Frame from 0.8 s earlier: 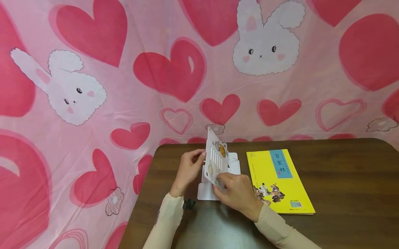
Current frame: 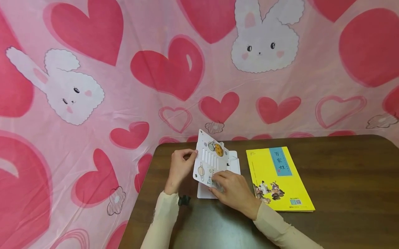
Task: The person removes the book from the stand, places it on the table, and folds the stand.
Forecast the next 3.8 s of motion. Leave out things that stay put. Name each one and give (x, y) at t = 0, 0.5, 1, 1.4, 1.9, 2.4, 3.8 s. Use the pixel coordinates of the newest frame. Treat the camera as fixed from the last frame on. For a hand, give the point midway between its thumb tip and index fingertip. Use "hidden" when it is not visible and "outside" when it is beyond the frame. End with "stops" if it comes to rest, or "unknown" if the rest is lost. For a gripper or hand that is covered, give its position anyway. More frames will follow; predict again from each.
white folding book stand: (213, 164) (210, 166) (209, 168) (209, 171) (210, 172) stops
left hand: (198, 153) (191, 157) (186, 163) (184, 168) (183, 173) stops
right hand: (210, 187) (211, 191) (218, 188) (228, 184) (233, 183) (232, 184) (230, 185)

